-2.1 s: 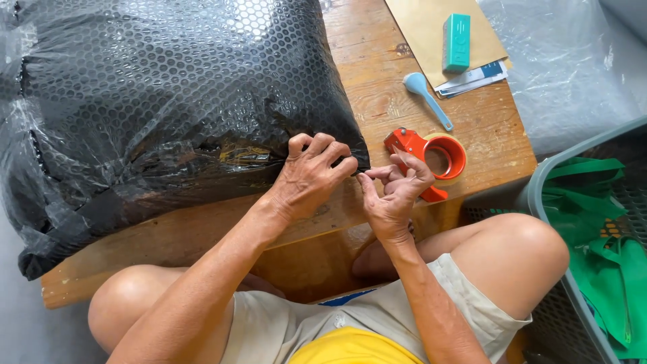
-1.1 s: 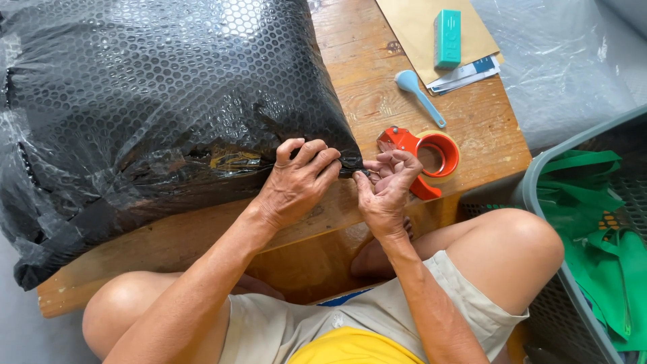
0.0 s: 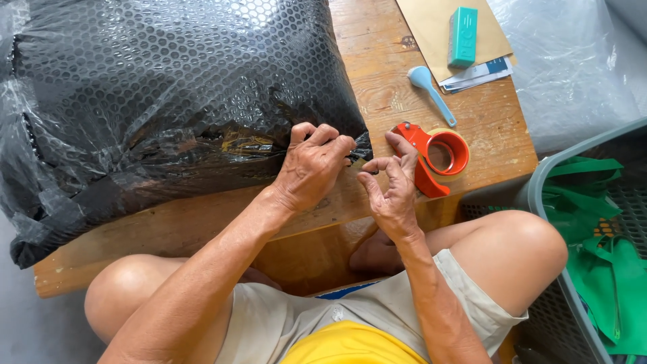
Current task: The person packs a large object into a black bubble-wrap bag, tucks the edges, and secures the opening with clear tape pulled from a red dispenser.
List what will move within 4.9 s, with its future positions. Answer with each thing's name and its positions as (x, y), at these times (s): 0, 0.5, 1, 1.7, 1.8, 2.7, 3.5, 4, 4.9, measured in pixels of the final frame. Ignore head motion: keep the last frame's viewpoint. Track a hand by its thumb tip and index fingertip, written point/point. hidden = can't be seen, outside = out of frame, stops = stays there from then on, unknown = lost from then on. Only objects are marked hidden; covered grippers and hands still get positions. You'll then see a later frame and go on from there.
black bubble-wrap package: (172, 96) (175, 95) (175, 91) (183, 86) (183, 85) (181, 87) (187, 81) (183, 81) (182, 76)
left hand: (353, 151)/(348, 151) (351, 154)/(347, 150) (351, 157)/(351, 150) (347, 149)/(353, 149) (346, 151)/(351, 149) (349, 147)/(349, 148) (350, 147)/(352, 151) (350, 158)/(361, 147) (349, 151)/(355, 136)
right hand: (359, 171)/(367, 169) (361, 162)/(375, 147) (358, 158)/(369, 147) (375, 139)/(358, 151) (366, 149)/(357, 158) (357, 164)/(365, 156) (357, 159)/(362, 149) (365, 156)/(368, 149) (345, 154)/(354, 133)

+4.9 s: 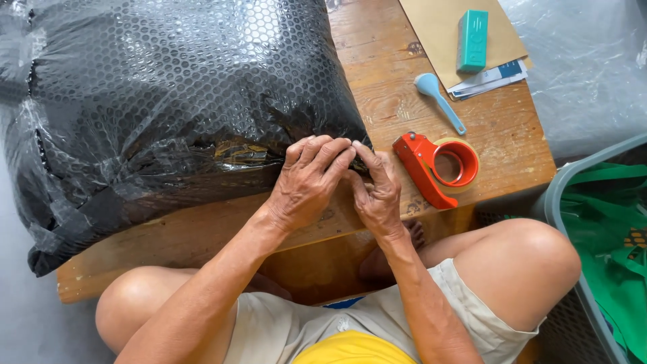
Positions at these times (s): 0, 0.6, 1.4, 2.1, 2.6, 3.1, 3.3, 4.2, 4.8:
black bubble-wrap package: (182, 99) (171, 102) (177, 178) (188, 209) (202, 213) (205, 200) (220, 187) (241, 132) (253, 126)
red tape dispenser: (435, 168) (435, 168) (435, 168) (435, 168) (435, 168) (446, 174) (449, 154) (485, 154) (485, 154)
left hand: (349, 164)/(353, 150) (345, 178)/(354, 159) (118, 214)/(33, 199) (55, 225)/(38, 201) (10, 302)/(26, 308) outside/(52, 225) (9, 223)/(63, 202) (75, 104)/(64, 108) (173, 24)/outside
right hand: (347, 167)/(355, 145) (357, 172)/(363, 157) (259, 286)/(261, 254) outside/(254, 343) (414, 177)/(445, 136) (428, 189)/(450, 151) (442, 174)/(461, 139) (306, 44)/outside (315, 59)/(318, 5)

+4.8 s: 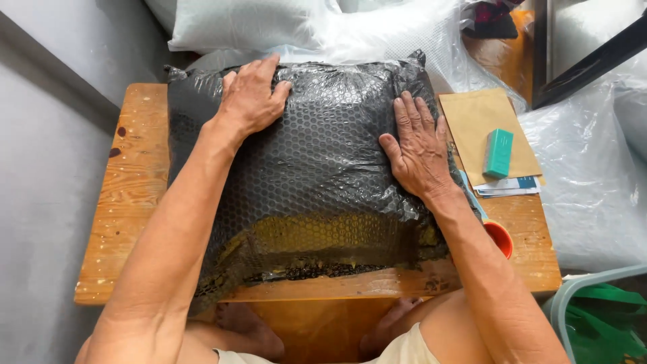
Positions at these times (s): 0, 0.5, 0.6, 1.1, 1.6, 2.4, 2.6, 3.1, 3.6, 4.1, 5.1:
left hand: (284, 83)/(279, 55) (395, 96)/(392, 88) (393, 96)/(381, 96) (391, 94)/(382, 98) (402, 101)/(377, 108) unknown
right hand: (384, 137)/(397, 99) (380, 140)/(395, 105) (382, 140)/(396, 108) (382, 145)/(396, 112) (399, 174)/(408, 138) (410, 195)/(425, 161) (406, 211)/(415, 191) (322, 251)/(327, 242) (261, 266)/(262, 256) (232, 263)/(225, 251) (240, 250)/(224, 234)

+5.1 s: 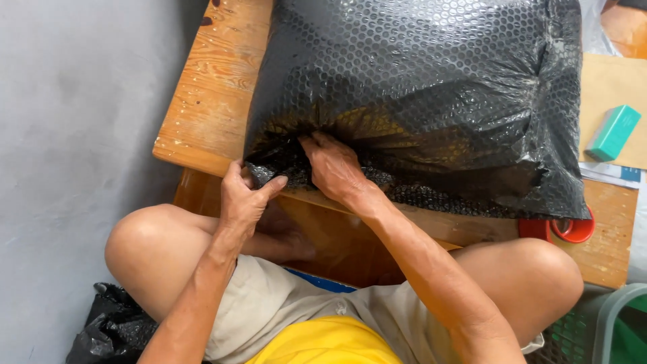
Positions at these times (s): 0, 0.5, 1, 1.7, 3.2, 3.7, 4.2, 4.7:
left hand: (284, 173)/(259, 159) (268, 156)/(255, 167) (284, 144)/(248, 148) (454, 177)/(446, 166) (488, 193)/(523, 193) (492, 194)/(511, 189) (473, 191)/(496, 182) (471, 187)/(506, 185)
right hand: (313, 155)/(301, 135) (314, 158)/(295, 135) (370, 171)/(368, 157) (481, 207)/(479, 213) (484, 206)/(463, 218) (504, 193)/(517, 175) (498, 211)/(507, 214) (471, 197)/(462, 210)

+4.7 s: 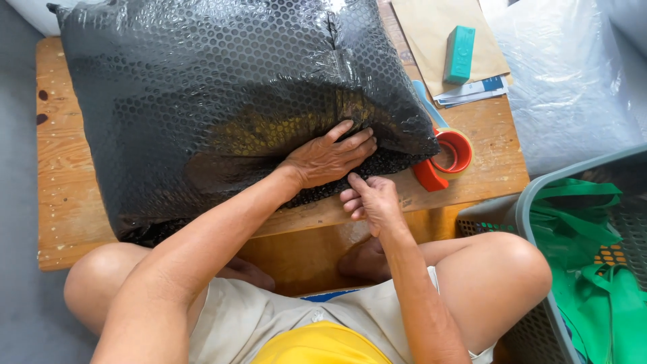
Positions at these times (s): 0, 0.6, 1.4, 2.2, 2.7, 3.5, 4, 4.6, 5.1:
black bubble-wrap package: (241, 96) (243, 91) (240, 104) (237, 105) (238, 102) (233, 100) (236, 100) (220, 98) (219, 93)
left hand: (352, 161)/(375, 148) (365, 163)/(372, 153) (352, 165)/(347, 160) (280, 178)/(279, 180) (267, 185)/(284, 169) (299, 179)/(296, 170) (305, 175)/(310, 179) (273, 207)/(247, 197) (255, 164)/(256, 159)
right hand: (350, 172)/(352, 186) (309, 185)/(318, 195) (309, 202)/(315, 215) (298, 196)/(303, 208) (299, 199)/(306, 210) (293, 198)/(300, 213) (296, 198)/(300, 216) (290, 190)/(297, 203) (280, 195)/(284, 208)

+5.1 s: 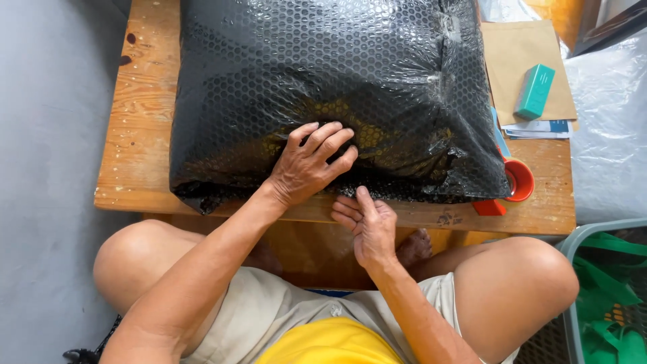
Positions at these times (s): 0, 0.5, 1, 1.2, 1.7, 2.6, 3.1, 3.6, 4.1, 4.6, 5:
left hand: (350, 155)/(356, 151) (348, 135)/(355, 143) (344, 140)/(355, 144) (344, 139)/(354, 143) (349, 161)/(349, 163) (346, 176)/(340, 171) (343, 158)/(346, 156) (346, 148)/(353, 145) (339, 144)/(345, 148) (340, 142)/(344, 149) (341, 138)/(344, 147)
right hand: (356, 190)/(353, 202) (343, 189)/(338, 196) (357, 181)/(357, 186) (359, 190)/(361, 196) (361, 178)/(360, 180) (387, 161)/(348, 179) (360, 178)/(368, 175) (376, 155)/(401, 154) (377, 149)/(388, 151) (442, 138)/(448, 138) (486, 205)/(505, 184)

